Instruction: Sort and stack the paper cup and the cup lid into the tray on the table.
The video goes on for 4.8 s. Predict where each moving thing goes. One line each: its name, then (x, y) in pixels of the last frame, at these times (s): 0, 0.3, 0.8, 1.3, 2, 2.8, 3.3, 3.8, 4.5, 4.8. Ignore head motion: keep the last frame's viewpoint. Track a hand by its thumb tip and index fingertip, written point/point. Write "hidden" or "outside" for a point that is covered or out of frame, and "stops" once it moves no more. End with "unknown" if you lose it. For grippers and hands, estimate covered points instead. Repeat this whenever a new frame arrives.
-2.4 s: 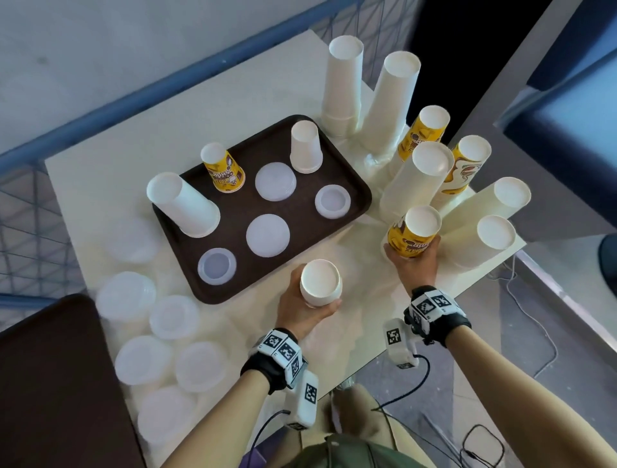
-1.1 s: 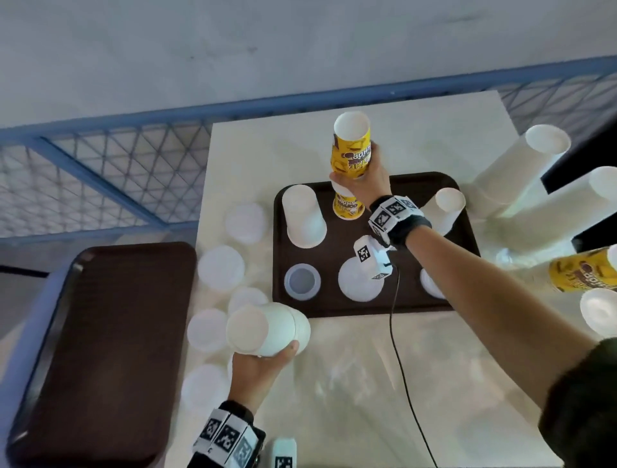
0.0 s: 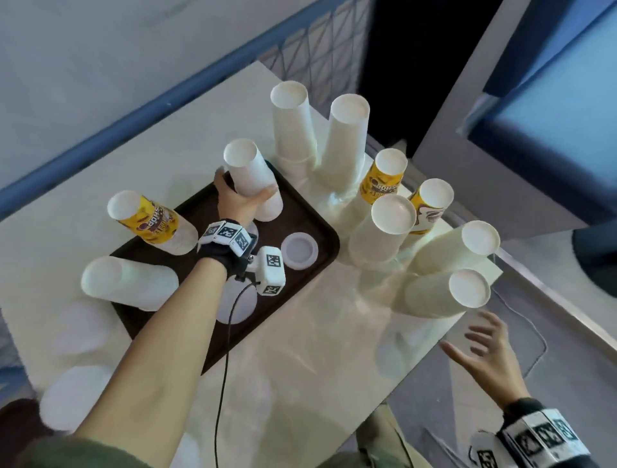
short stack of white paper cups: (251, 174) (257, 185) stops
stack of wide white paper cups: (382, 230) (382, 230) (383, 226) (341, 244) outside (109, 278) (112, 284) stops
stack of white paper cups: (446, 292) (446, 292) (450, 292) (453, 309) (266, 222) (224, 99) (242, 151) stops
stack of yellow cartoon-print cups: (425, 208) (425, 208) (425, 208) (425, 208) (425, 208) (425, 208) (425, 208) (417, 213) (422, 221) (339, 260)
stack of white paper cups: (456, 248) (456, 248) (456, 248) (456, 248) (456, 248) (456, 248) (456, 248) (456, 248) (494, 267) (466, 276)
left hand: (276, 186)/(226, 169) (336, 249)/(307, 219) (405, 254)/(358, 226) (372, 274)/(340, 248) (79, 270)/(3, 267) (157, 285)/(106, 286) (212, 294)/(204, 288) (425, 249)/(395, 214) (443, 242)/(410, 213) (368, 282)/(337, 263)
right hand: (438, 348)/(471, 313) (413, 323)/(451, 288) (418, 305)/(439, 290) (420, 332)/(441, 286) (252, 265)/(263, 210) (216, 141)/(238, 95) (309, 279)/(321, 263) (432, 271)/(480, 240) (462, 284)/(478, 262) (431, 308)/(449, 266)

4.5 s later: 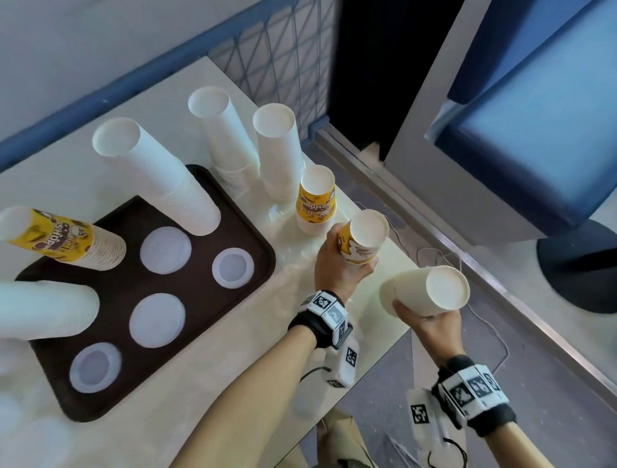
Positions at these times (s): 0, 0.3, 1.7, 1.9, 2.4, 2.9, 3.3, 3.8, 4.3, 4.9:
stack of yellow cartoon-print cups: (360, 239) (264, 283) (0, 223) stops
stack of white paper cups: (425, 291) (383, 308) (58, 61) (83, 99) (97, 119) stops
stack of yellow shop-logo cups: (316, 198) (316, 198) (316, 198) (316, 198) (316, 198) (317, 196) (370, 212) (394, 259) (419, 308) (278, 282)
tall stack of white paper cups: (279, 151) (279, 151) (279, 151) (279, 151) (279, 151) (279, 151) (279, 151) (280, 149) (288, 150) (162, 313)
left hand: (379, 262)/(348, 230) (290, 308)/(265, 284) (237, 432)/(225, 377) outside/(228, 415) outside/(225, 421) outside/(227, 414) (266, 296)/(249, 272) (312, 181)/(259, 171) (309, 178)/(268, 160) (223, 345)/(182, 305)
right hand: (393, 309)/(414, 284) (350, 339)/(366, 296) (44, 119)/(89, 54) (79, 152)/(119, 89) (284, 249)/(312, 241) (295, 220)/(325, 193) (337, 234)/(368, 212) unknown

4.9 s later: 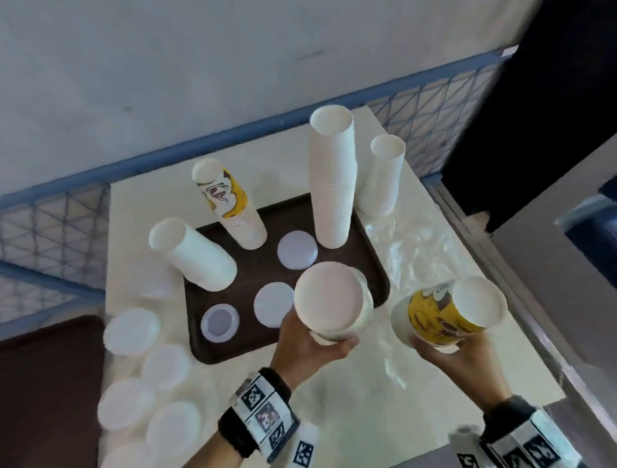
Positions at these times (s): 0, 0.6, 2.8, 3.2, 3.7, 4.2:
stack of yellow shop-logo cups: (446, 313) (173, 108) (201, 162) stops
tall stack of white paper cups: (333, 301) (14, 271) (162, 232) (162, 232) (162, 232) hidden
tall stack of white paper cups: (382, 175) (382, 175) (432, 179) (287, 211) (111, 128) (142, 208)
left hand: (361, 348)/(333, 300) (116, 293)/(79, 265) (275, 425)/(287, 385) outside/(292, 406) outside/(266, 429) outside/(267, 429)
right hand: (410, 345)/(416, 314) (168, 161)/(196, 118) (399, 217)/(424, 184) (252, 301)/(271, 223) (89, 205)/(143, 141) (129, 257)/(181, 185)

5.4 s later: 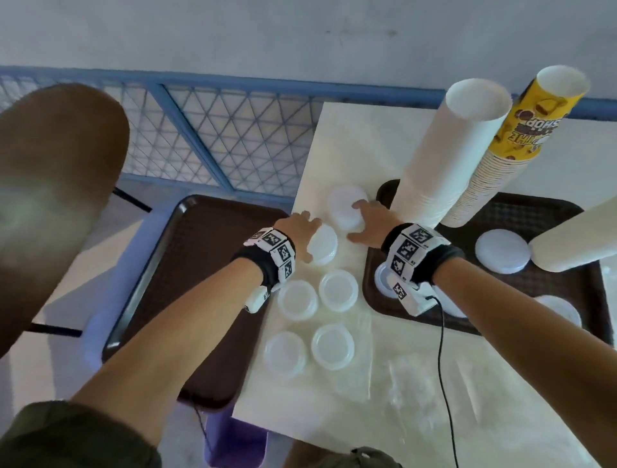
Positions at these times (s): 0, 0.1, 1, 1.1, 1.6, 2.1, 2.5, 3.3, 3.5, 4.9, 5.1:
stack of large translucent lids: (346, 205) (346, 206) (349, 208) (348, 209) (348, 207) (341, 180) (364, 256) (538, 303) (548, 304) (542, 312) (542, 311)
stack of large white lids: (320, 244) (320, 244) (325, 252) (325, 252) (324, 252) (324, 248) (322, 220) (465, 291) (469, 288) (459, 292) (463, 292)
left hand: (311, 259)/(316, 223) (310, 260)/(320, 221) (308, 270)/(337, 223) (308, 270)/(337, 223) (309, 268)/(333, 228) (312, 269)/(331, 228) (322, 243)/(324, 202) (466, 321)/(470, 265) (479, 318)/(476, 263) (471, 320)/(469, 271) (488, 319)/(473, 261)
right hand: (347, 236)/(355, 204) (341, 231)/(349, 200) (338, 228)/(344, 189) (338, 229)/(344, 190) (335, 225)/(346, 190) (321, 198)/(343, 159) (353, 279)/(359, 230) (542, 334)/(550, 275) (555, 336)/(562, 277) (556, 347)/(559, 287) (557, 345)/(560, 286)

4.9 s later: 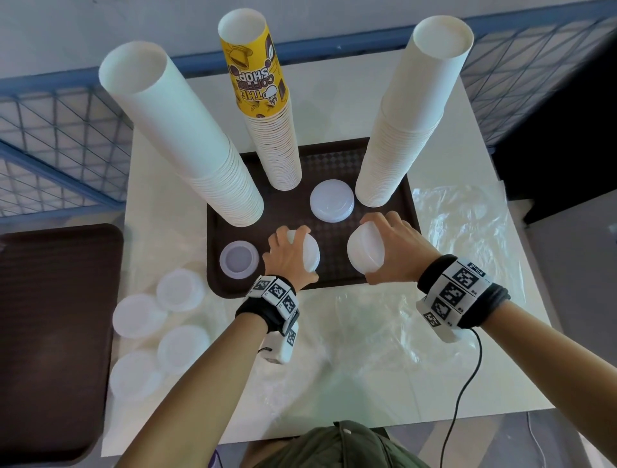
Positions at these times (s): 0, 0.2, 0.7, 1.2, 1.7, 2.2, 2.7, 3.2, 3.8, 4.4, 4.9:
stack of large translucent lids: (366, 248) (365, 247) (363, 242) (359, 236) (338, 217) (326, 196) (322, 202) (322, 205) (317, 204) (320, 211) (319, 209)
left hand: (315, 275)/(305, 230) (325, 270)/(303, 220) (331, 248)/(304, 222) (320, 248)/(305, 224) (295, 307)/(298, 286) (258, 417)/(271, 404) (267, 436)/(274, 397) stops
right hand: (365, 280)/(363, 224) (364, 278)/(363, 222) (361, 274)/(361, 214) (359, 267)/(357, 208) (339, 248)/(334, 192) (322, 219)/(320, 171) (319, 227)/(316, 181) (320, 228)/(311, 183) (321, 229)/(298, 169) (323, 234)/(306, 193) (328, 234)/(304, 186)

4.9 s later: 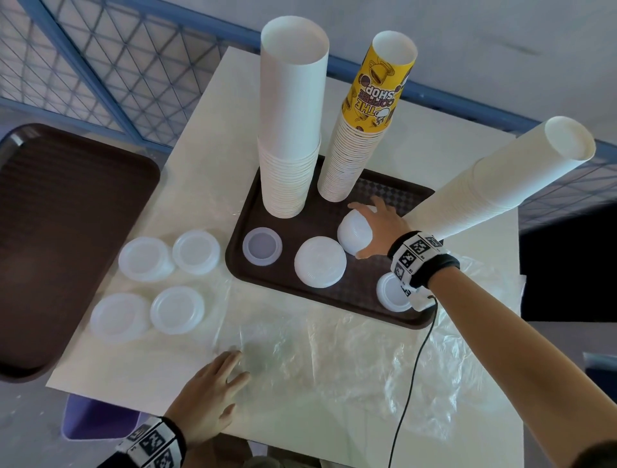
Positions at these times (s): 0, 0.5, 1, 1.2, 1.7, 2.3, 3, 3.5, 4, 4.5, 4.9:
stack of small white lids: (121, 317) (121, 317) (121, 317) (121, 317) (121, 317) (124, 315) (142, 311) (143, 312) (138, 311) (88, 297) (245, 264)
stack of small translucent lids: (177, 310) (177, 310) (177, 310) (177, 310) (177, 310) (177, 310) (177, 310) (179, 309) (195, 299) (298, 330) (401, 319)
left hand: (229, 431)/(246, 392) (229, 435)/(247, 393) (230, 435)/(246, 395) (228, 437)/(246, 395) (229, 437)/(249, 394) (153, 331)/(150, 301) (144, 335)/(131, 285) (149, 337)/(129, 290) (141, 337)/(124, 290) (104, 317)/(60, 273) (245, 293)/(245, 237)
right hand: (357, 258)/(352, 205) (357, 250)/(354, 204) (343, 266)/(357, 207) (345, 266)/(353, 208) (358, 263)/(355, 204) (217, 332)/(221, 289) (158, 332)/(181, 283) (162, 334)/(178, 287) (174, 324)/(200, 275) (275, 355)/(301, 308) (380, 335)/(415, 300)

